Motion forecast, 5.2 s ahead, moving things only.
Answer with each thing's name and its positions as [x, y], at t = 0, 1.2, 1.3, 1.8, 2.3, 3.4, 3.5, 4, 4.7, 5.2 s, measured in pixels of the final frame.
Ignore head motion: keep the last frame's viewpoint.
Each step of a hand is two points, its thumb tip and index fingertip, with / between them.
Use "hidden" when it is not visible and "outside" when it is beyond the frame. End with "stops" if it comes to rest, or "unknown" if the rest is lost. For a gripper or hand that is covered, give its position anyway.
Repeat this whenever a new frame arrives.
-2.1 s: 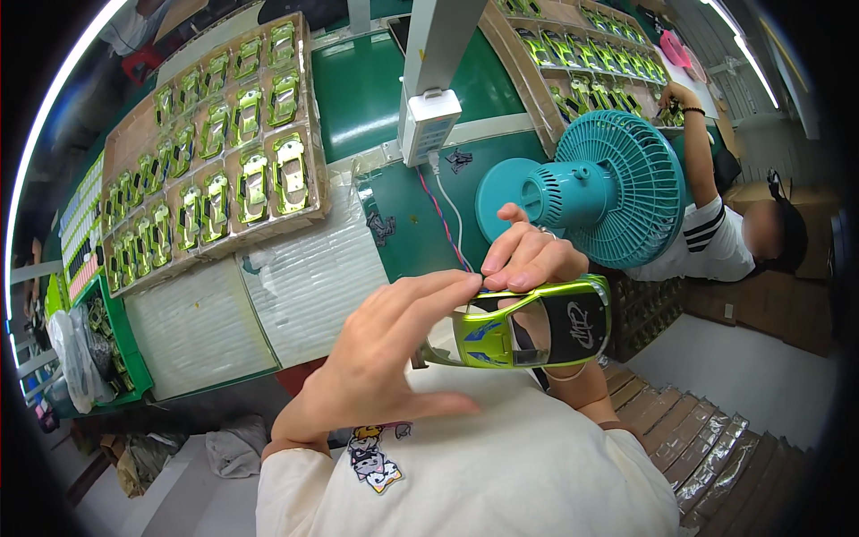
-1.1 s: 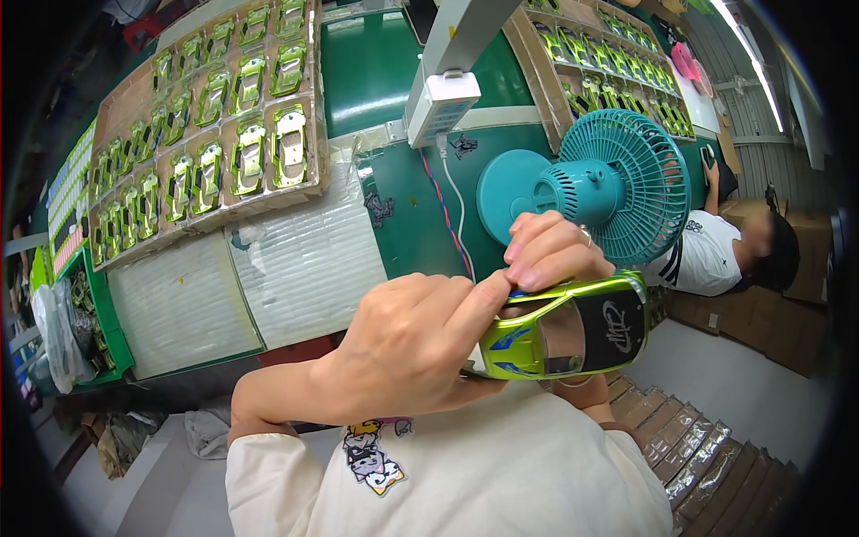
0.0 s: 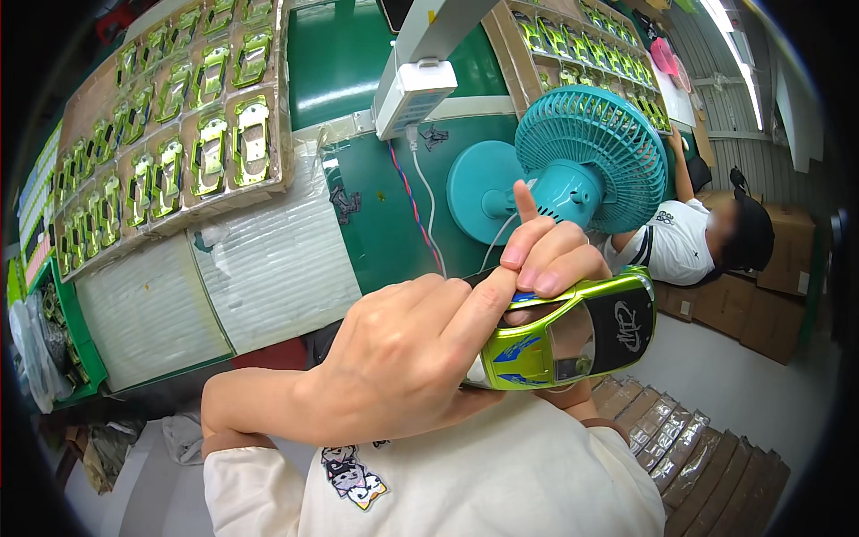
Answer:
lime green toy car shell: [564, 336] [586, 280] [604, 283] [673, 140] [596, 90] [599, 100] [599, 100] [599, 100] [599, 100] hidden
lime green toy car shell: hidden hidden hidden [523, 30] [523, 30] [523, 30] [523, 30] [521, 26] [518, 21] [685, 92]
left hand: [486, 371]/[507, 284] [539, 335]/[551, 252] [565, 339]/[587, 245] [589, 186]/[582, 106] [587, 143]/[557, 84] [550, 190]/[513, 145] [549, 192]/[512, 147] [510, 215]/[475, 173] [507, 222]/[481, 182] [408, 189]/[396, 156]
right hand: [488, 318]/[535, 289] [590, 345]/[564, 221] [598, 355]/[581, 221] [675, 142]/[676, 131] [591, 97]/[609, 89] [494, 32]/[512, 30] [493, 31]/[511, 30] [492, 35]/[518, 25] [493, 28]/[515, 26] [684, 110]/[650, 54]

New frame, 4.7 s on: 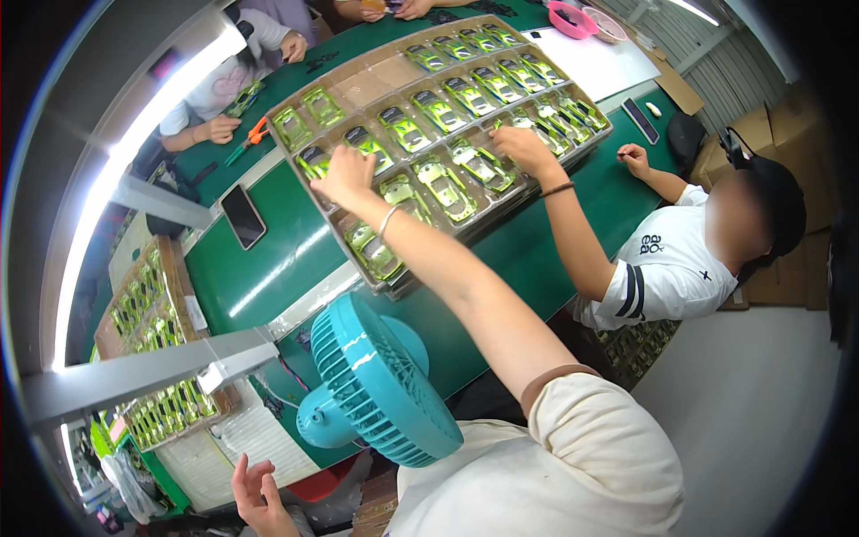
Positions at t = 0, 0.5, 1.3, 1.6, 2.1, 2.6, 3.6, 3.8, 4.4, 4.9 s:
lime green toy car shell: [319, 169] [345, 272] [295, 482] [280, 474] [257, 508] [258, 508] [248, 508] [236, 509] [216, 508] [220, 536]
small dark plastic window piece: hidden hidden hidden [282, 392] [275, 429] [266, 488] [262, 480] [257, 487] [247, 502] [238, 515]
left hand: [264, 473]/[244, 453] [244, 438]/[231, 421] [289, 389]/[278, 386] [285, 395]/[278, 393] [278, 504]/[272, 502] [259, 484]/[251, 483] [259, 479]/[246, 473] [255, 484]/[241, 477] [236, 475]/[221, 472] [245, 522]/[229, 511]
right hand: [314, 184]/[342, 156] [395, 277]/[343, 185] [306, 495]/[313, 446] [299, 483]/[295, 444] [283, 510]/[265, 496] [273, 518]/[284, 466] [263, 508]/[256, 487] [261, 506]/[249, 490] [262, 530]/[254, 504] [247, 518]/[238, 516]

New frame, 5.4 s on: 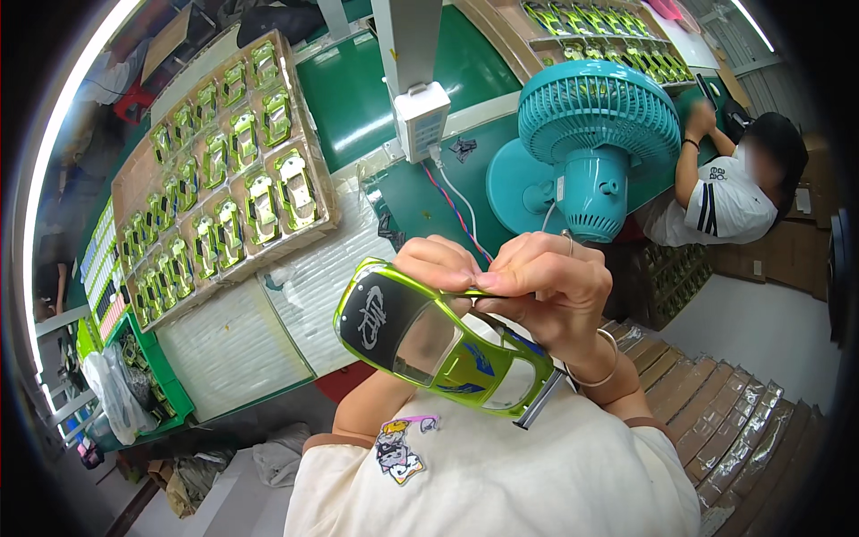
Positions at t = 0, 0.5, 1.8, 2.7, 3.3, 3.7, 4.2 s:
lime green toy car shell: [440, 342] [427, 309] [475, 289] [502, 286] [512, 245] [522, 274] [509, 287]
small dark plastic window piece: [470, 295] [454, 268] hidden hidden hidden hidden hidden
small dark plastic window piece: hidden hidden hidden [462, 186] [457, 238] [503, 282] [514, 301]
left hand: [481, 305]/[459, 286] [460, 280]/[442, 249] [426, 261]/[415, 236] [457, 193]/[458, 187] [459, 240]/[456, 234] [480, 297]/[488, 288] [486, 319]/[503, 301]
right hand: [470, 307]/[484, 285] [460, 283]/[470, 254] [476, 306]/[454, 279] [513, 312]/[485, 256] [488, 274]/[512, 212] [495, 304]/[530, 247] [491, 328]/[514, 258]

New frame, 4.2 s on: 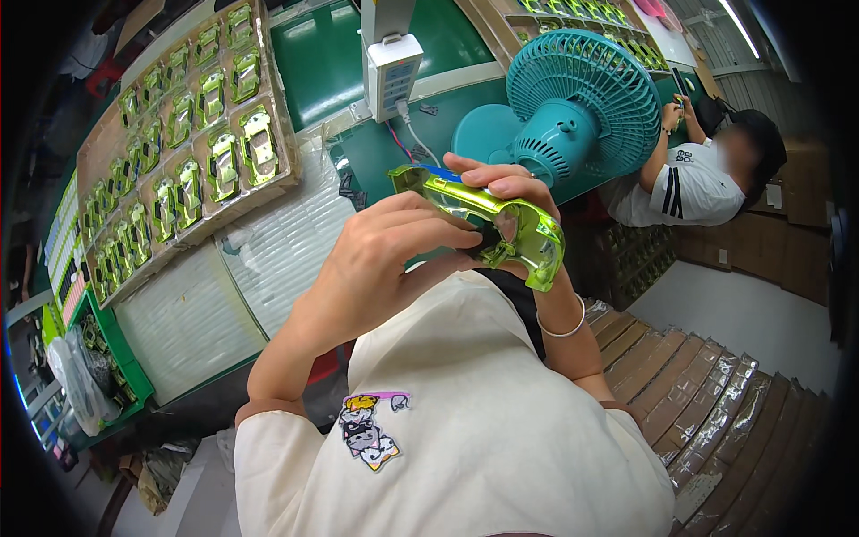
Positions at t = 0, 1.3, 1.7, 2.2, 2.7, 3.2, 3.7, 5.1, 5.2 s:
lime green toy car shell: [481, 222] [486, 250] [496, 229] [511, 282] [528, 293] [510, 252] [414, 220] [374, 228] [375, 226]
small dark plastic window piece: [486, 238] [502, 278] [489, 214] hidden hidden hidden hidden hidden hidden
left hand: [455, 259]/[474, 237] [454, 301]/[485, 277] [455, 285]/[467, 232] [450, 289]/[474, 214] [475, 329]/[484, 234] [477, 304]/[459, 212] [401, 229]/[406, 220] [372, 272]/[354, 226] [376, 272]/[354, 226]
right hand: [460, 268]/[486, 187] [460, 313]/[479, 203] [524, 235]/[501, 134] [486, 264]/[498, 248] [511, 273]/[521, 242] [499, 234]/[492, 212] [422, 222]/[416, 198] [376, 218]/[371, 218] [378, 214]/[371, 215]

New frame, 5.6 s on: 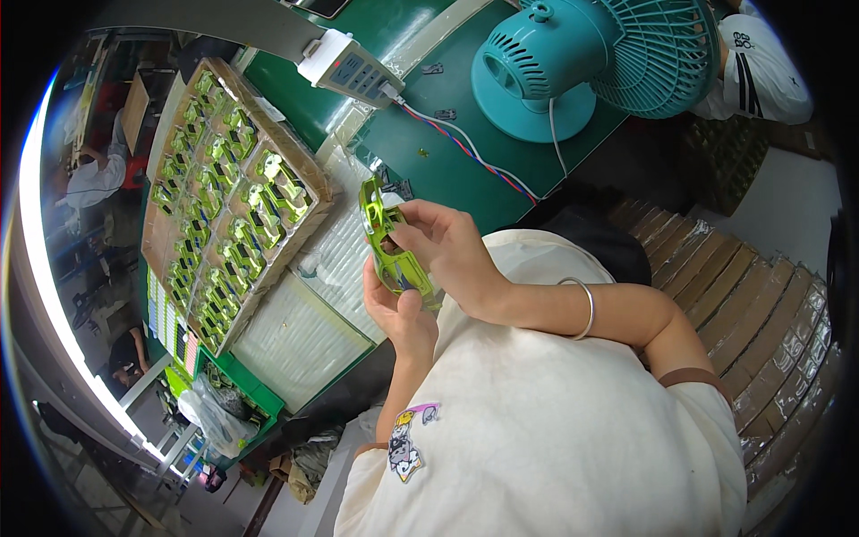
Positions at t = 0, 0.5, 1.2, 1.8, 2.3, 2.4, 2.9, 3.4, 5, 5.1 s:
lime green toy car shell: [395, 244] [396, 242] [380, 241] [387, 239] [396, 240] [396, 241] [397, 237] [400, 238] [549, 289] [551, 288]
left hand: [411, 295]/[382, 240] [408, 288]/[389, 236] [376, 282]/[380, 235] [385, 285]/[393, 238] [404, 286]/[387, 237] [403, 286]/[383, 236] [403, 285]/[386, 231] [405, 288]/[391, 235] [515, 341]/[437, 319] [518, 345]/[444, 323]
right hand: [390, 230]/[380, 223] [395, 215]/[387, 223] [386, 218]/[377, 213] [406, 240]/[415, 237] [401, 238]/[413, 233] [402, 237]/[413, 232] [404, 230]/[413, 226] [398, 223]/[406, 204] [477, 308]/[479, 268] [478, 310]/[484, 269]

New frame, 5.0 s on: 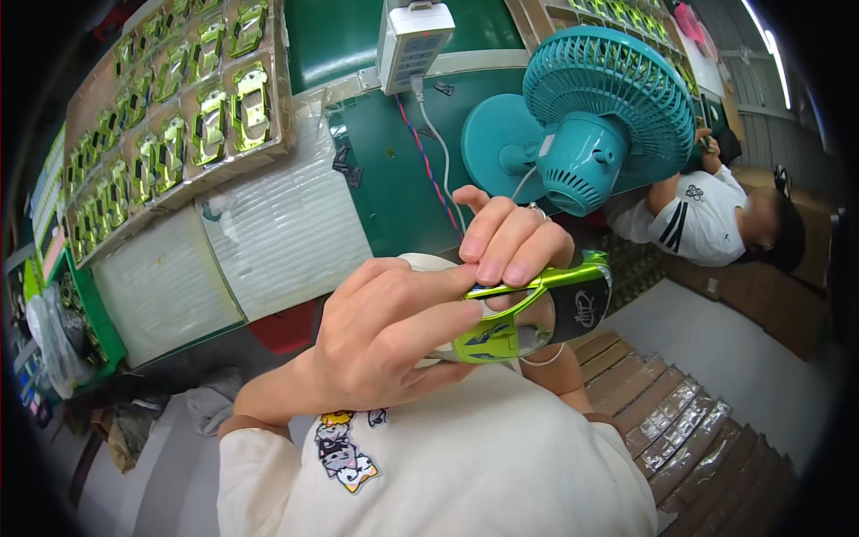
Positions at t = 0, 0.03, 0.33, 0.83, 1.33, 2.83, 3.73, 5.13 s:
lime green toy car shell: [523, 315] [526, 315] [554, 329] [560, 318] [569, 328] [724, 276] outside outside
lime green toy car shell: hidden hidden hidden hidden hidden [729, 28] outside [526, 186]
left hand: [474, 354]/[466, 308] [479, 358]/[472, 314] [494, 368]/[460, 349] [516, 362]/[482, 338] [521, 373]/[495, 330] [637, 337]/[660, 215] [467, 186]/[423, 155] [375, 176]/[373, 155]
right hand: [482, 311]/[504, 276] [484, 313]/[510, 278] [494, 317]/[546, 285] [518, 310]/[538, 277] [514, 316]/[549, 277] [699, 338]/[704, 210] outside [513, 237]/[536, 139]

